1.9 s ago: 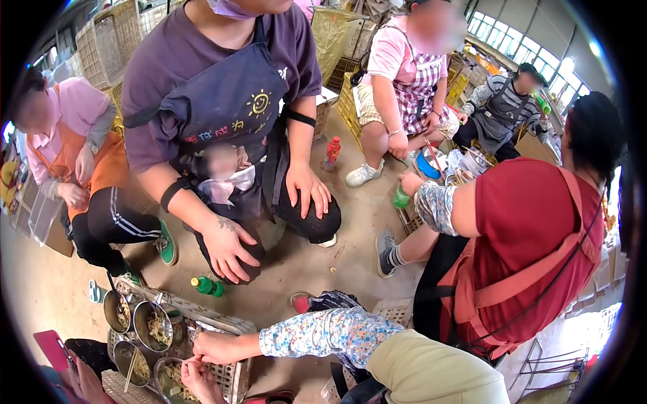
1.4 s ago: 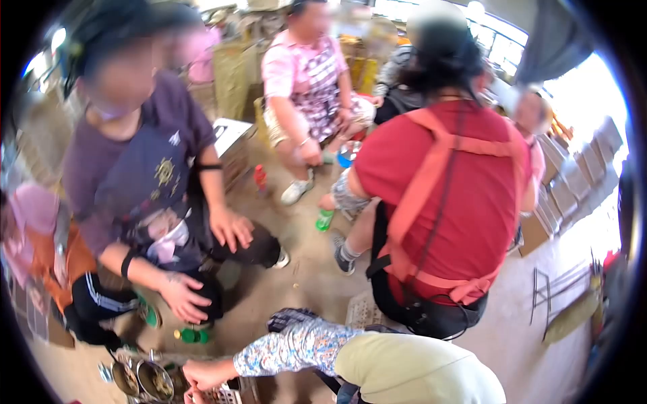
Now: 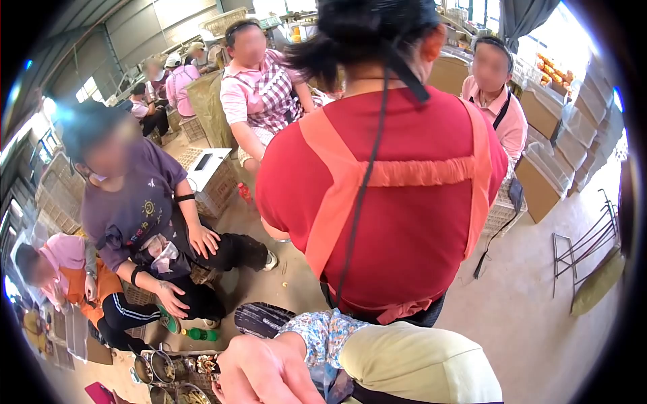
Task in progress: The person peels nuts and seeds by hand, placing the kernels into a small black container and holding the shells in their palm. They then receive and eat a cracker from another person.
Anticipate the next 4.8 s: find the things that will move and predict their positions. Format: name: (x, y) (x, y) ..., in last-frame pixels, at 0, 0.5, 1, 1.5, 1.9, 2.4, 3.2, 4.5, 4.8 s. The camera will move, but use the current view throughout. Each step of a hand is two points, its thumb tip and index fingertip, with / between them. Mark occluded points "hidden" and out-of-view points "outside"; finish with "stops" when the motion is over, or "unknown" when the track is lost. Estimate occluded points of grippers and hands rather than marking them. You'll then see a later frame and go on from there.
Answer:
handful of mixed nuts and seeds: hidden hidden (228, 392) (206, 383) (201, 382) (210, 384) (238, 383) (223, 403) (221, 401)
left hand: (262, 357)/(264, 354) (247, 374)/(247, 372) (218, 388)/(217, 384) (193, 380)/(190, 367) (187, 385)/(181, 367) (195, 385)/(188, 365) (217, 376)/(223, 365) (219, 387)/(211, 384) (218, 387)/(212, 383)
right hand: outside outside (193, 393)/(186, 389) (195, 358)/(189, 353) (199, 369)/(191, 366) (215, 380)/(199, 375) (225, 372)/(216, 369) (219, 383)/(203, 372) (217, 383)/(198, 372)

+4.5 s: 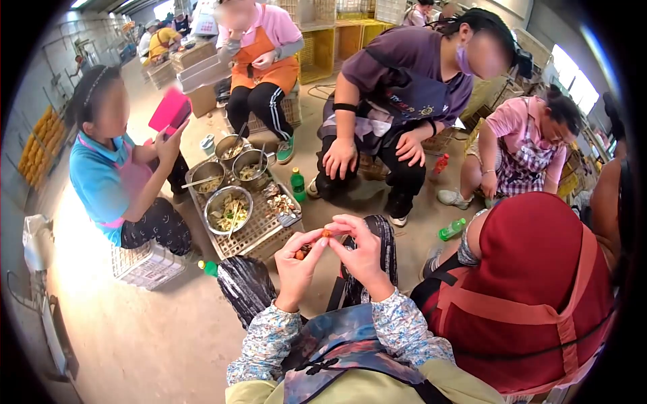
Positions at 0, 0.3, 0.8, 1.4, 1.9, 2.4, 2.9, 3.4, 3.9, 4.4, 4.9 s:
handful of mixed nuts and seeds: (302, 251) (296, 247) (292, 226) (289, 208) (289, 217) (282, 195) (273, 192) (288, 189) (290, 196) (294, 187) (293, 190)
brown nut: (327, 233) (316, 230) hidden hidden hidden (285, 179) (288, 169) (292, 152) (329, 140) (339, 137) (350, 133)
left hand: (324, 241)/(322, 230) (316, 237)/(315, 229) (279, 204)/(280, 208) (275, 199)/(289, 188) (280, 204)/(289, 195) (282, 180)/(284, 181) (270, 180)/(279, 180) (288, 180)/(291, 182) (292, 181)/(295, 180) (296, 176)/(298, 180) (304, 173)/(304, 178)
right hand: (328, 238)/(336, 217) (321, 236)/(328, 212) (328, 231)/(328, 217) (311, 214)/(310, 202) (300, 212)/(301, 202) (288, 181)/(285, 174) (288, 160)/(284, 154) (301, 153)/(289, 145) (336, 144)/(319, 135) (363, 134)/(342, 132) (392, 134)/(367, 130)

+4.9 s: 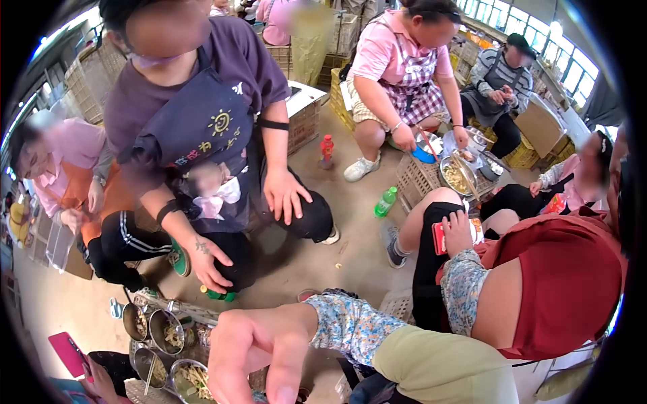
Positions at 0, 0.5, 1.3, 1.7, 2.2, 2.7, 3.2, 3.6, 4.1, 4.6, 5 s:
handful of mixed nuts and seeds: (222, 348) (224, 350) (222, 355) (223, 355) (223, 355) (226, 355) (226, 354) (192, 361) (186, 371) (192, 363) (191, 363)
brown nut: outside outside hidden hidden hidden hidden hidden (174, 338) (179, 350) (188, 348) (191, 351)
left hand: (213, 329)/(218, 336) (212, 339)/(216, 334) (213, 345)/(215, 338) (213, 344)/(216, 338) (213, 344)/(216, 338) (216, 344)/(219, 339) (219, 345)/(221, 341) (187, 349)/(184, 339) (181, 356)/(181, 351) (191, 353)/(190, 349) (192, 350)/(194, 350)
right hand: outside outside outside outside outside outside outside (176, 333)/(170, 333) (186, 354)/(173, 347) (194, 351)/(181, 347) (196, 350)/(190, 349)

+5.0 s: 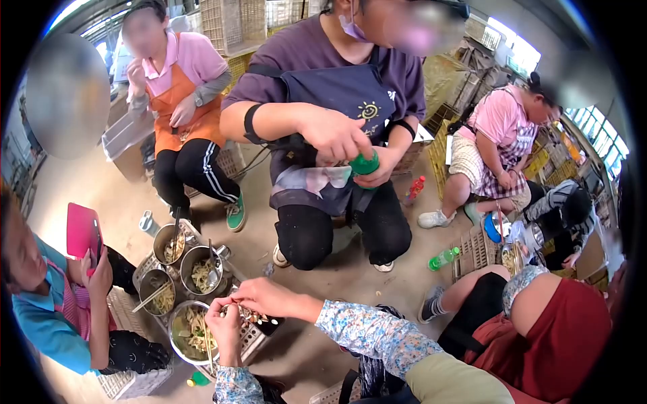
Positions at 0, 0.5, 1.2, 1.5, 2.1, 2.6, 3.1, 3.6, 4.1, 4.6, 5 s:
handful of mixed nuts and seeds: (224, 312) (225, 311) hidden hidden hidden hidden hidden hidden (236, 310) (243, 307) (244, 312)
left hand: (234, 301)/(235, 302) (235, 300)/(236, 301) (238, 306)/(241, 308) (239, 311)/(241, 311) (237, 309)/(238, 311) (237, 306)/(238, 309) (238, 307)/(238, 305) (237, 305)/(239, 302) (222, 302)/(235, 289) stops
right hand: (242, 303)/(235, 299) (243, 300)/(236, 294) (243, 309)/(244, 302) (245, 311)/(242, 306) (246, 310)/(241, 307) (243, 307)/(240, 302) (258, 361)/(231, 352) outside (274, 295)/(257, 284) (246, 295)/(244, 292) (246, 298)/(249, 296)

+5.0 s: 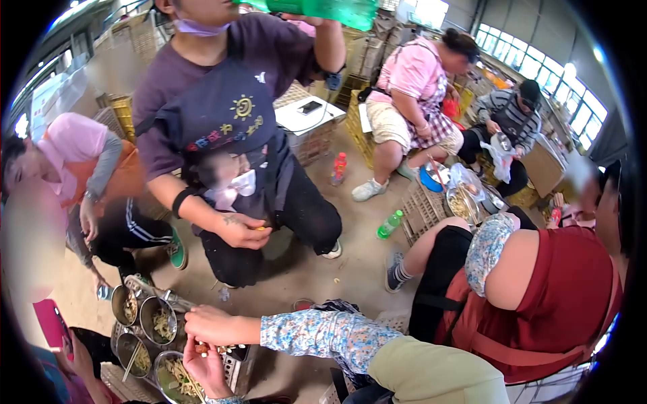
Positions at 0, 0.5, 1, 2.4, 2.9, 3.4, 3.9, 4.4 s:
handful of mixed nuts and seeds: (202, 349) (206, 351) (202, 353) (182, 361) (181, 361) (179, 363) hidden hidden
left hand: (187, 340)/(189, 332) (190, 341)/(194, 336) (185, 341)/(189, 334) (184, 348)/(186, 350) (183, 350)/(185, 350) (184, 351)/(185, 351) (183, 348)/(187, 349) (192, 347)/(195, 346)
right hand: (197, 336)/(199, 333) (198, 339)/(200, 335) (187, 331)/(195, 329) (194, 351)/(185, 348) (192, 349)/(187, 344) (190, 346)/(188, 343) (187, 348)/(177, 346) (174, 340)/(168, 337)

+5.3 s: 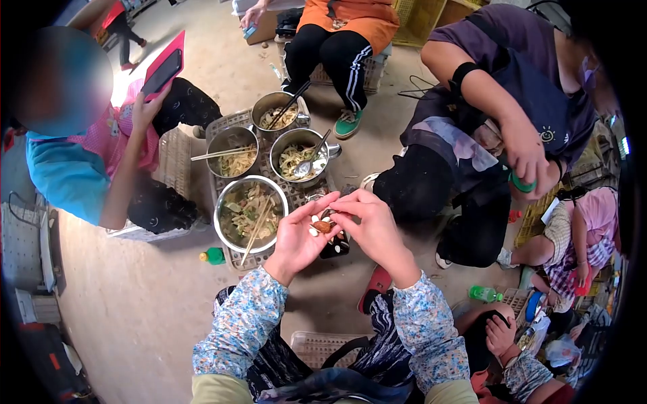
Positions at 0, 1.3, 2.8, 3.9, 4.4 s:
handful of mixed nuts and seeds: (322, 224) (299, 216) (300, 217) hidden (309, 222)
left hand: (312, 203)/(336, 195) (318, 205)/(322, 207) (319, 216)/(317, 217) (312, 208)/(316, 209) (302, 197)/(326, 199)
right hand: (339, 217)/(335, 204) (330, 219)/(325, 210) (326, 221)/(325, 214) (365, 309)/(362, 295) (368, 244)/(363, 231)

